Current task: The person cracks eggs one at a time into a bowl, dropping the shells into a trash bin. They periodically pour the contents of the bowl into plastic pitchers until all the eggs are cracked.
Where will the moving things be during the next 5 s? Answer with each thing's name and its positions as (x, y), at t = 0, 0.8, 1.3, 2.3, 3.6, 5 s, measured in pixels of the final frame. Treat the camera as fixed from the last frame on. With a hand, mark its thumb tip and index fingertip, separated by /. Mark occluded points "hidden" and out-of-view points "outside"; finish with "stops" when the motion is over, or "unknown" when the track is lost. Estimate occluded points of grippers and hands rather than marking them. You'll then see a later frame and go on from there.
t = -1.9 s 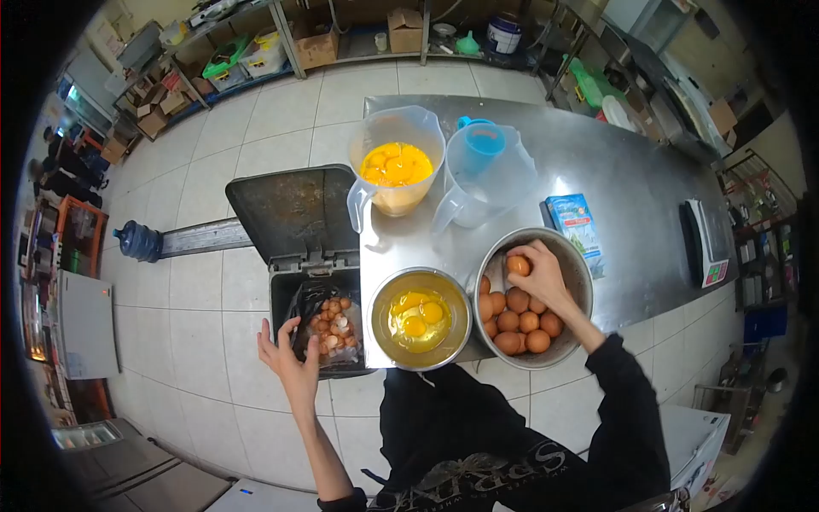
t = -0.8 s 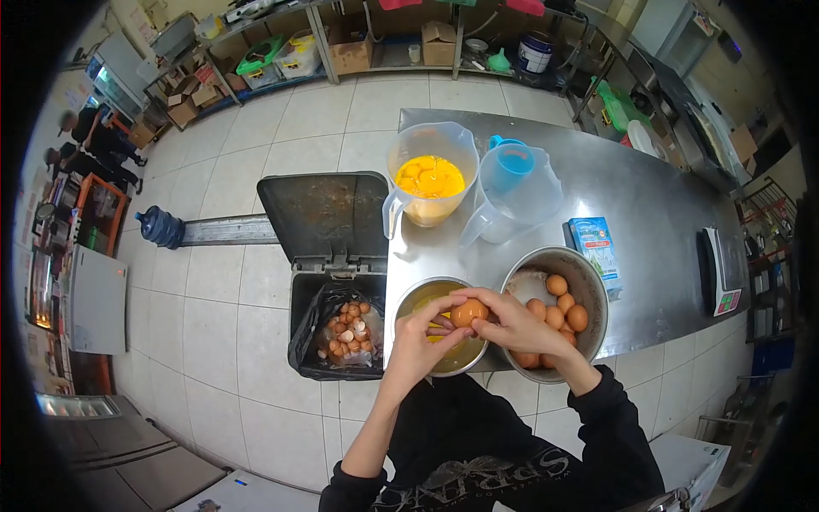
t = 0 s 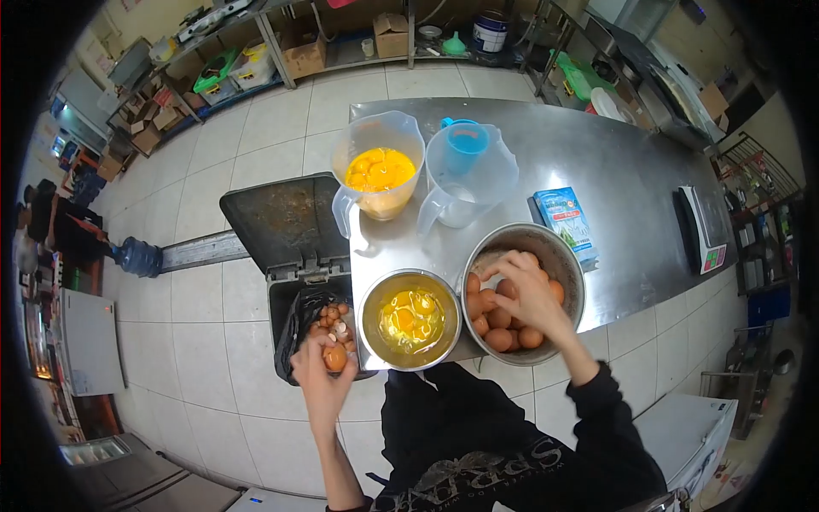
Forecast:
brown egg: hidden (461, 283) (426, 292) (315, 356) hidden hidden
brown egg: hidden hidden hidden (505, 295) (431, 289) hidden
left hand: (352, 363)/(332, 345) (350, 325)/(338, 314) (424, 314)/(412, 277) (330, 359)/(307, 343) (426, 310)/(415, 274) (317, 347)/(291, 332)
right hand: (494, 300)/(490, 280) (455, 295)/(451, 271) (433, 297)/(414, 281) (500, 298)/(490, 276) (429, 287)/(419, 267) (484, 276)/(486, 265)

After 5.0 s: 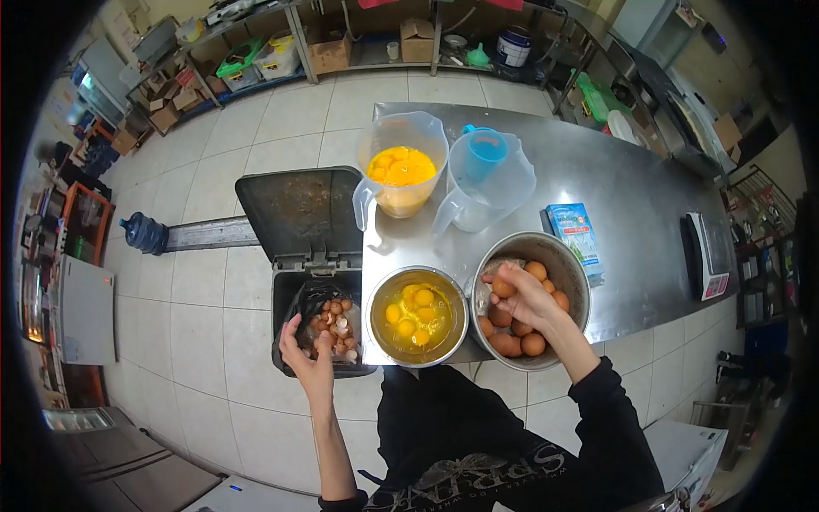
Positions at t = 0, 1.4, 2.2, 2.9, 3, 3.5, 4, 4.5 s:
brown egg: (504, 284) (423, 308) (404, 315) hidden hidden hidden hidden hidden
brown egg: hidden hidden hidden (501, 264) (487, 269) (444, 295) (418, 301) (409, 305)
left hand: (323, 335)/(298, 317) (421, 326)/(418, 298) (419, 326)/(389, 300) (310, 322)/(283, 308) (324, 317)/(300, 299) (446, 314)/(437, 274) (425, 316)/(413, 288) (425, 323)/(400, 295)
right hand: (496, 279)/(498, 269) (426, 322)/(411, 298) (412, 328)/(396, 290) (498, 285)/(492, 247) (474, 290)/(476, 251) (449, 295)/(434, 275) (433, 313)/(410, 282) (426, 325)/(398, 287)

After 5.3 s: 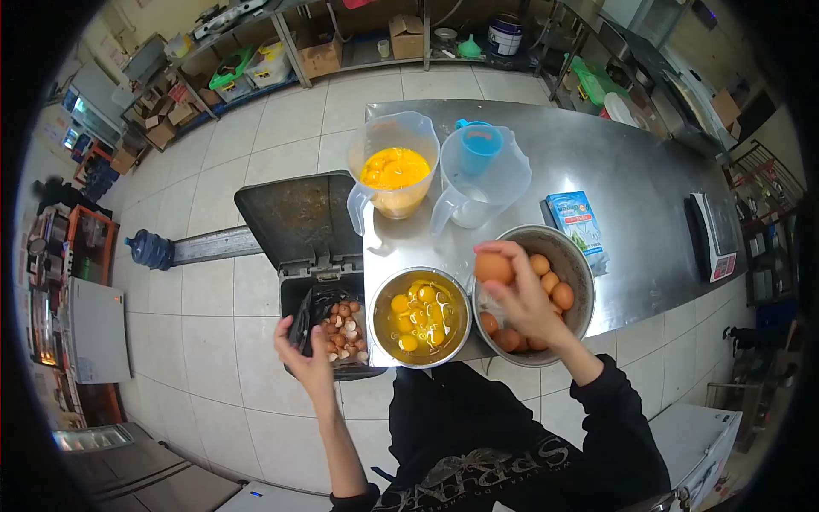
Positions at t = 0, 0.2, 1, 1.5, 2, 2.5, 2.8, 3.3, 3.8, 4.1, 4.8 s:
brown egg: (494, 268) (464, 277) (427, 306) (402, 298) (333, 345) hidden hidden hidden hidden hidden hidden
brown egg: hidden hidden hidden hidden hidden (489, 311) (485, 307) (468, 276) (430, 303) (406, 310) hidden
left hand: (316, 328)/(290, 318) (367, 308)/(349, 289) (433, 320)/(419, 294) (407, 317)/(396, 288) (361, 347)/(329, 332) (304, 335)/(280, 327) (310, 325)/(289, 316) (388, 293)/(375, 277) (425, 320)/(421, 283) (407, 326)/(401, 294) (321, 326)/(295, 305)
right hand: (482, 287)/(484, 252) (461, 292)/(454, 267) (440, 318)/(414, 284) (426, 305)/(396, 280) (509, 306)/(505, 277) (483, 327)/(480, 304) (481, 321)/(479, 292) (463, 289)/(458, 266) (432, 321)/(420, 278) (429, 327)/(412, 294) (488, 325)/(480, 311)

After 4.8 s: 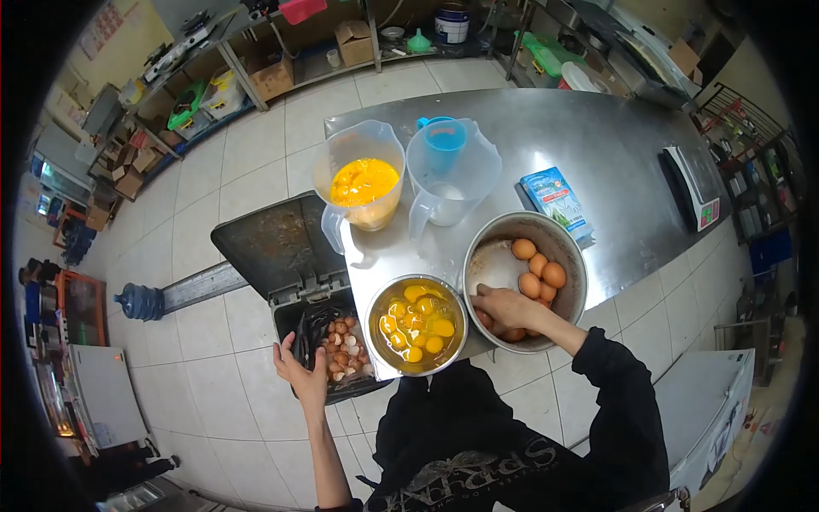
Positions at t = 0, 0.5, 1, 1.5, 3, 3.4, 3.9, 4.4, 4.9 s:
small steel mixing bowl: (416, 325) (416, 325) (416, 325) (416, 325) (414, 321) (455, 153) (478, 104) (458, 138) (432, 259)
brown egg: (484, 316) (480, 270) (448, 287) (411, 317) hidden hidden hidden hidden hidden
left hand: (320, 352)/(291, 336) (333, 327)/(305, 313) (417, 311)/(402, 284) (418, 332)/(405, 303) (266, 364)/(244, 357) (273, 326)/(253, 319) (270, 317)/(249, 313) (278, 314)/(257, 309) (327, 337)/(322, 305)
right hand: (485, 319)/(474, 307) (478, 263)/(469, 252) (440, 302)/(430, 275) (423, 329)/(402, 298) (441, 355)/(433, 359) (513, 189)/(500, 197) (520, 123)/(516, 101) (499, 156)/(516, 117) (474, 293)/(474, 298)

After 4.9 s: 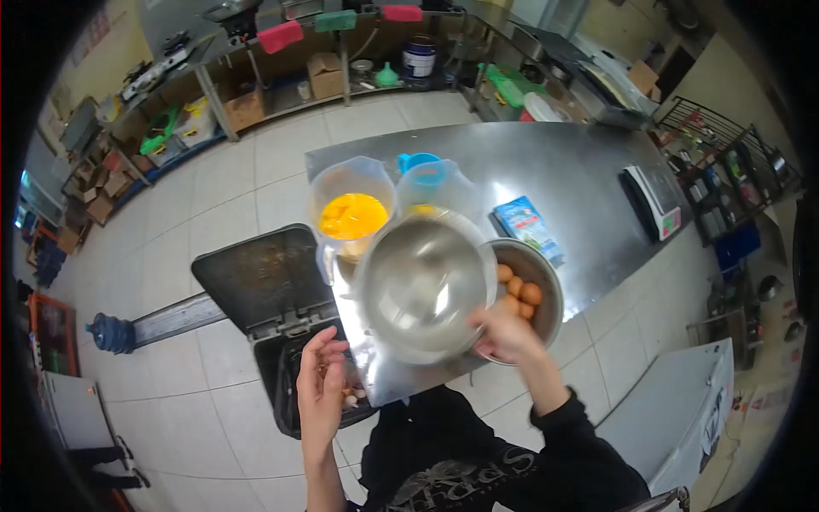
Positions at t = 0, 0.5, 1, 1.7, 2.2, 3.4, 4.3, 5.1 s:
small steel mixing bowl: (426, 285) (406, 352) (411, 345) stops
brown egg: hidden (509, 287) (490, 281) (426, 320) (403, 342) hidden hidden hidden
brown egg: hidden hidden hidden hidden hidden (450, 301) (403, 337) (398, 404)
left hand: (340, 362)/(331, 331) (371, 374)/(370, 364) (324, 384)/(311, 375) (428, 339)/(409, 311) (418, 360)/(389, 334) (417, 336)/(406, 315) (405, 347)/(395, 329) (418, 398)/(388, 394)
right hand: (466, 314)/(466, 318) (514, 303)/(503, 292) (499, 279)/(476, 266) (428, 327)/(408, 307) (422, 357)/(391, 325) (445, 315)/(434, 289) (427, 341)/(396, 323) (486, 278)/(464, 287)

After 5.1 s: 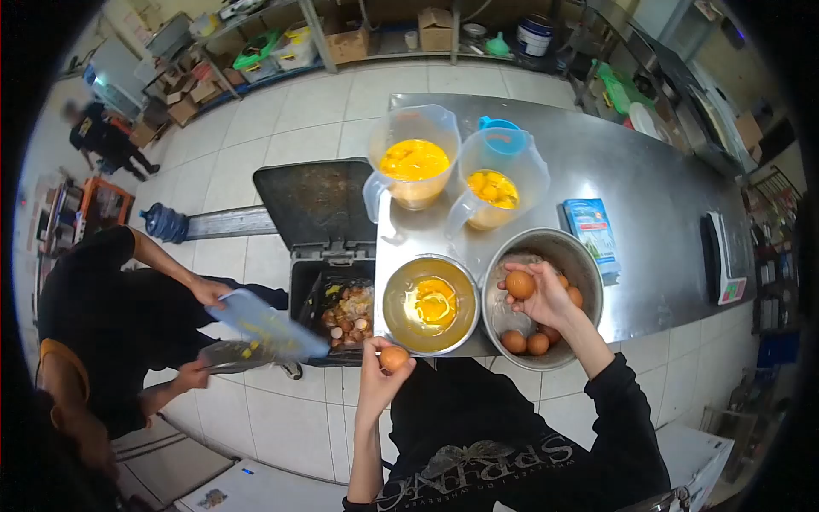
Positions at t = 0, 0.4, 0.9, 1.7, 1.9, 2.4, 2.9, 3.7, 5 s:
brown egg: (520, 284) (515, 251) (469, 273) (430, 306) (358, 329) hidden hidden hidden hidden
brown egg: hidden hidden hidden (563, 287) (561, 288) (516, 281) (465, 280) (418, 297) (415, 279)
left hand: (414, 361)/(388, 346) (330, 320)/(290, 318) (457, 298)/(448, 259) (448, 314)/(423, 282) (377, 331)/(349, 303) (329, 315)/(297, 299) (448, 303)/(435, 267) (426, 313)/(413, 286) (422, 288)/(414, 267)
right hand: (529, 265)/(504, 267) (509, 259)/(506, 231) (463, 280)/(456, 253) (435, 324)/(421, 280) (564, 299)/(552, 277) (521, 277)/(510, 267) (456, 292)/(452, 262) (429, 300)/(418, 283) (428, 280)/(417, 264)

